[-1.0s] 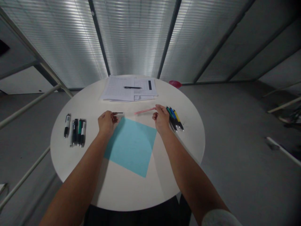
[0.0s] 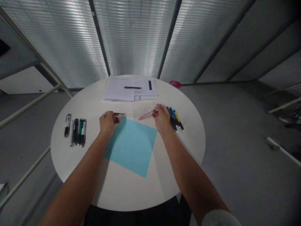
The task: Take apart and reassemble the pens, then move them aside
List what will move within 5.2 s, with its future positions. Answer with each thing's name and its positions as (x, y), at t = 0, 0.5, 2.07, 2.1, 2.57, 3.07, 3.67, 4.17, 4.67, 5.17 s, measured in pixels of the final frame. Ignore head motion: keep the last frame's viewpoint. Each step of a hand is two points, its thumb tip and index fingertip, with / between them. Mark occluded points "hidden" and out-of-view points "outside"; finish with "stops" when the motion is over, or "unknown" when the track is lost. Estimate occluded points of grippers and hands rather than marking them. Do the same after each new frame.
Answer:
pink pen barrel: (148, 114) (140, 115) (135, 120) stops
thin black ink refill: (119, 114) (120, 114) (125, 117) (125, 117) (126, 114) stops
right hand: (158, 104)/(158, 106) (149, 109)/(150, 108) (136, 122)/(136, 121) (136, 123)/(136, 121) (138, 120)/(139, 122) (140, 119)/(139, 121) stops

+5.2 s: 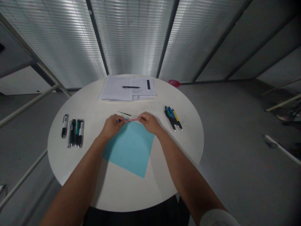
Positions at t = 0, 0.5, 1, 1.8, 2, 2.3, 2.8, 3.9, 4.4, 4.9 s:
thin black ink refill: (125, 114) (125, 114) (125, 114) (125, 114) (125, 114) (124, 115) (124, 116) (125, 125) stops
left hand: (126, 121)/(126, 121) (124, 122)/(124, 122) (123, 120)/(123, 117) (118, 114)/(117, 113) (116, 114)/(115, 112) (119, 118)/(117, 112) (120, 118)/(119, 114) (111, 120)/(112, 119) (124, 121)/(124, 122) (104, 111)/(108, 110)
right hand: (139, 118)/(138, 121) (138, 118)/(138, 120) (139, 118)/(138, 120) (138, 118)/(137, 120) (138, 118)/(137, 119) (138, 118)/(137, 119) (138, 118)/(137, 119) (138, 121)/(136, 120) (140, 118)/(137, 117) (144, 113)/(142, 111)

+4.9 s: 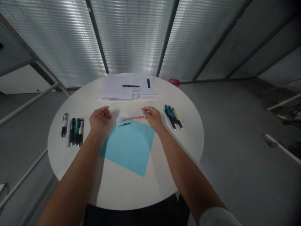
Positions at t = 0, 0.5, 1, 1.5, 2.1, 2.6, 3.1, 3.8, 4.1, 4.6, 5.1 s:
pink pen barrel: (133, 118) (133, 118) (133, 118) (133, 118) (134, 118) (134, 112) (138, 109) (141, 110) (142, 110) (147, 109) (144, 112)
thin black ink refill: (125, 124) (125, 124) (125, 124) (125, 124) (126, 124) (126, 124) (127, 124) (121, 114) (121, 114) (122, 115) (126, 116)
left hand: (104, 110)/(108, 108) (100, 111)/(102, 108) (110, 113)/(111, 111) (122, 119)/(122, 118) (126, 125)/(128, 125) (128, 124)/(128, 124) (128, 124)/(129, 125) (125, 115)/(124, 114) (124, 115)/(123, 114) (124, 115)/(123, 115) (127, 117)/(126, 118)
right hand: (144, 112)/(142, 110) (147, 110)/(145, 108) (148, 111)/(146, 109) (145, 114)/(141, 113) (139, 117)/(138, 117) (142, 113)/(140, 114) (146, 111)/(141, 110) unknown

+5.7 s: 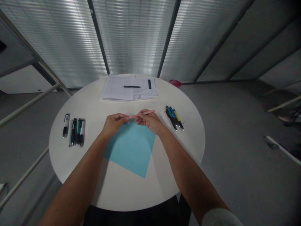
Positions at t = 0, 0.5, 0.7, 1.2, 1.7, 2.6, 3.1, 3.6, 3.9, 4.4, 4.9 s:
pink pen barrel: (142, 114) (141, 116) (136, 116) (132, 118) (131, 118) (133, 112) stops
thin black ink refill: (127, 117) (128, 117) (122, 115) (117, 110) (118, 109) (122, 103) hidden hidden hidden hidden hidden
left hand: (130, 118)/(129, 118) (129, 117)/(128, 117) (126, 115)/(125, 115) (121, 112)/(121, 113) (120, 112)/(120, 109) (123, 116)/(123, 112) (127, 121)/(127, 121) (129, 124)/(130, 123) (130, 124)/(130, 123) (128, 123)/(129, 122) (124, 117)/(125, 117)
right hand: (140, 114)/(139, 113) (147, 108)/(138, 114) (144, 111)/(144, 113) (136, 122)/(133, 117) (135, 121)/(133, 118) (137, 117)/(136, 115) (139, 115)/(137, 113) stops

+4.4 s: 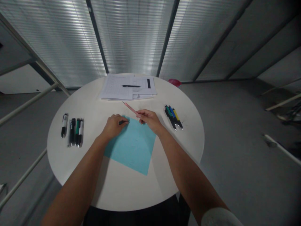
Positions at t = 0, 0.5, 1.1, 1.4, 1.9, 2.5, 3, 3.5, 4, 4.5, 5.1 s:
small pink pen tip: (127, 121) (124, 117) (125, 119) (125, 119) (125, 119) (125, 119) (125, 119) (125, 119) (125, 119) (125, 119) (119, 113)
left hand: (128, 123)/(129, 122) (124, 117)/(124, 117) (119, 110)/(119, 109) (120, 111)/(121, 110) (119, 110)/(119, 110) (121, 111)/(121, 111) (121, 111)/(121, 110) (120, 111)/(120, 112) (126, 121)/(126, 119) (126, 121)/(127, 119) (120, 112)/(120, 110)

